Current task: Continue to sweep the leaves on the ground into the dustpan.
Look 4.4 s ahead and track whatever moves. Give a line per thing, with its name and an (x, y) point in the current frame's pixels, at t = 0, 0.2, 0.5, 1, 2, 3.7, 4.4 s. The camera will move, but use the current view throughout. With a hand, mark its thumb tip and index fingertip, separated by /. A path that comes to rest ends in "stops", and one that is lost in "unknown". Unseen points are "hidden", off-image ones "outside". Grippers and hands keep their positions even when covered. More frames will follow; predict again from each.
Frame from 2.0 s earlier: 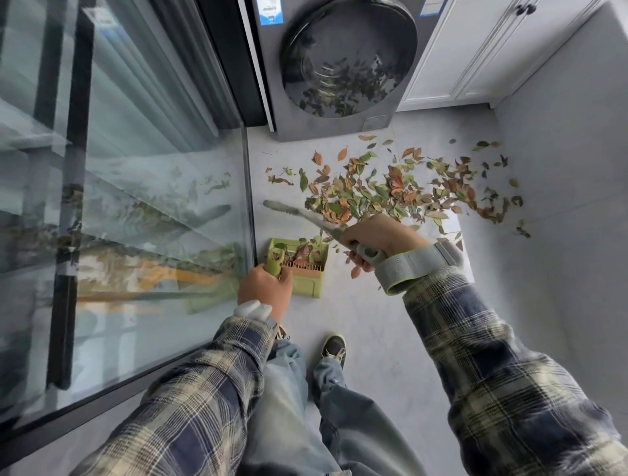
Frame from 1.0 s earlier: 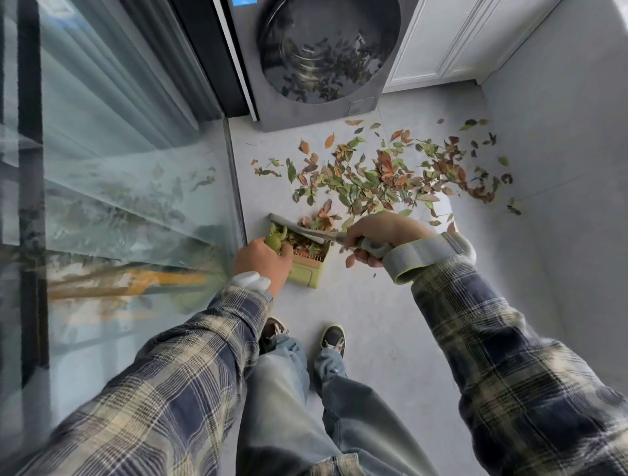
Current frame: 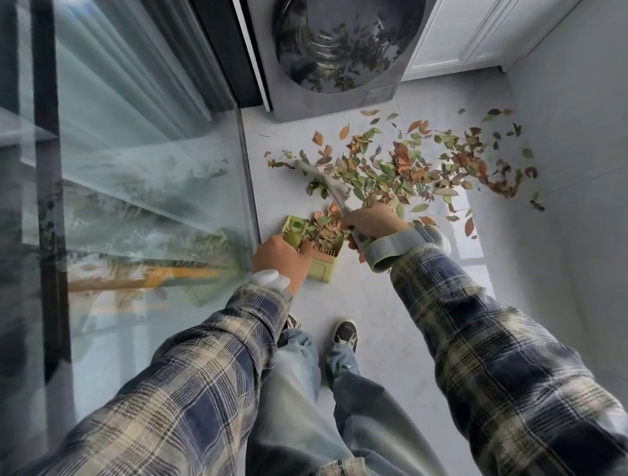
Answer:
green long-handled dustpan: (316, 253) (318, 255) (323, 256) (317, 252) (320, 257) (318, 258) (319, 279)
grey broom: (332, 189) (332, 218) (334, 212) (333, 166) (347, 166) (330, 209) (337, 244)
bunch of green and brown leaves: (326, 224) (326, 224) (332, 235) (318, 228) (328, 231) (316, 236) (318, 270)
left hand: (306, 237)/(295, 254) (303, 240)/(293, 260) (303, 242)/(293, 261) (305, 238)/(292, 254) (304, 236)/(294, 258) (302, 241)/(295, 257) (304, 281)/(296, 301)
right hand: (344, 226)/(350, 231) (356, 231)/(361, 238) (376, 213)/(376, 215) (343, 214)/(346, 210) (368, 199)/(369, 198) (350, 258)/(353, 259) (399, 270)/(412, 277)

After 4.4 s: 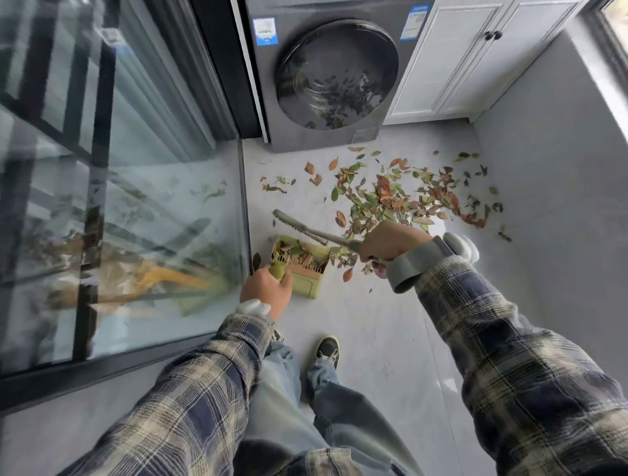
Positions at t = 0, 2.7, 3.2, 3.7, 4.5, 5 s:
green long-handled dustpan: (300, 268) (280, 294) (281, 292) (290, 286) (319, 284) (338, 274)
grey broom: (316, 234) hidden hidden (309, 265) (367, 236) (375, 234)
bunch of green and brown leaves: (299, 254) (281, 282) (282, 280) (292, 274) (322, 272) (343, 263)
left hand: (287, 269)/(279, 286) (265, 299)/(262, 315) (267, 299)/(265, 313) (271, 295)/(268, 308) (299, 286)/(291, 299) (323, 273)/(309, 286)

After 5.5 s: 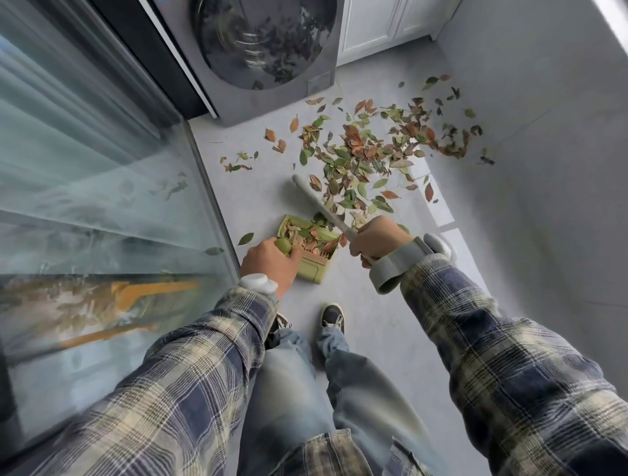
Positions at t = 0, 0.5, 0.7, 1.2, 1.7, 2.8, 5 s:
green long-handled dustpan: (308, 252) (307, 250) (306, 247) (306, 245) (310, 247) (308, 244) (326, 255)
grey broom: (324, 209) (321, 202) (334, 179) (336, 187) (313, 212) (333, 196) hidden
bunch of green and brown leaves: (311, 238) (310, 236) (308, 235) (309, 233) (312, 233) (308, 221) (332, 236)
right hand: (360, 246)/(363, 244) (365, 235)/(363, 231) (376, 224)/(371, 221) (369, 216)/(365, 223) (368, 233)/(367, 230) (371, 231)/(373, 231) unknown

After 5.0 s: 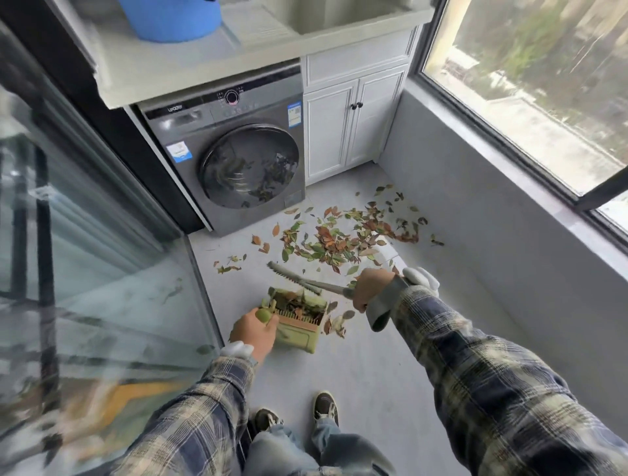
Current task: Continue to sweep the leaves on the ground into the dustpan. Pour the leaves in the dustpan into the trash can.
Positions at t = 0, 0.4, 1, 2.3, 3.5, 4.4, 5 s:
green long-handled dustpan: (294, 320) (310, 318) (330, 384) outside hidden hidden hidden
grey broom: hidden hidden (380, 334) outside hidden hidden hidden
bunch of green and brown leaves: (297, 305) (324, 309) (361, 421) hidden hidden hidden hidden
left hand: (275, 314)/(268, 321) (280, 289)/(276, 304) (315, 318)/(308, 340) outside unknown

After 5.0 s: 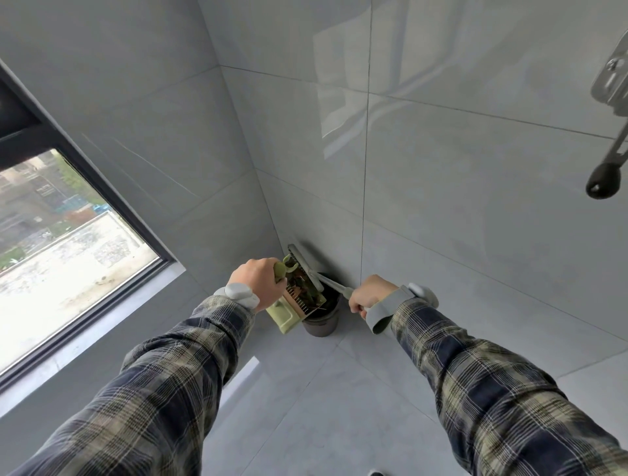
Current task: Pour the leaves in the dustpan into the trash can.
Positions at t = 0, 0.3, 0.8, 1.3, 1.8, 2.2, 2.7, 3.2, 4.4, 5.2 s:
green long-handled dustpan: (291, 300) (297, 302) (303, 299) (299, 284) (296, 285) (301, 286) (294, 282) (302, 287) (299, 278) (310, 305)
grey broom: (320, 277) (326, 283) (335, 288) (341, 287) (345, 291) (350, 293) (348, 293) (353, 290) (351, 290) (347, 306)
bunch of green and brown leaves: (302, 289) (305, 290) (305, 288) (300, 278) (299, 277) (305, 284) (317, 303) stops
left hand: (279, 277)/(273, 283) (288, 281)/(284, 286) (298, 290)/(296, 290) (306, 304)/(304, 298) (312, 313)/(310, 305) (320, 319)/(315, 313) (313, 310)/(308, 305) (316, 313)/(314, 305) (309, 297)/(304, 293) (303, 298)/(297, 300)
right hand: (355, 309)/(356, 308) (366, 315)/(370, 313) (373, 318)/(378, 319) (375, 321)/(380, 316) (384, 322)/(389, 324) (387, 327)/(392, 329) (388, 326)/(392, 326) (389, 326)/(392, 328) (386, 326)/(390, 327) (382, 340)/(387, 344)

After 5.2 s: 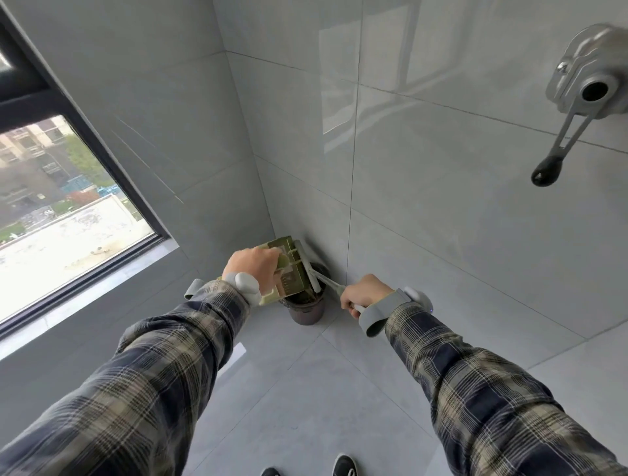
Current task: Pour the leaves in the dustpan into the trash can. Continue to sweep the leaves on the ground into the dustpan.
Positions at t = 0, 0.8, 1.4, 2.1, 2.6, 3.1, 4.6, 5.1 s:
green long-handled dustpan: (284, 271) (148, 458) outside outside outside outside outside outside
grey broom: (317, 274) (155, 393) outside outside outside outside outside hidden
left hand: (278, 264)/(272, 266) (105, 388)/(96, 396) outside outside outside unknown
right hand: (347, 308)/(349, 310) (206, 395)/(210, 391) outside outside outside outside outside outside

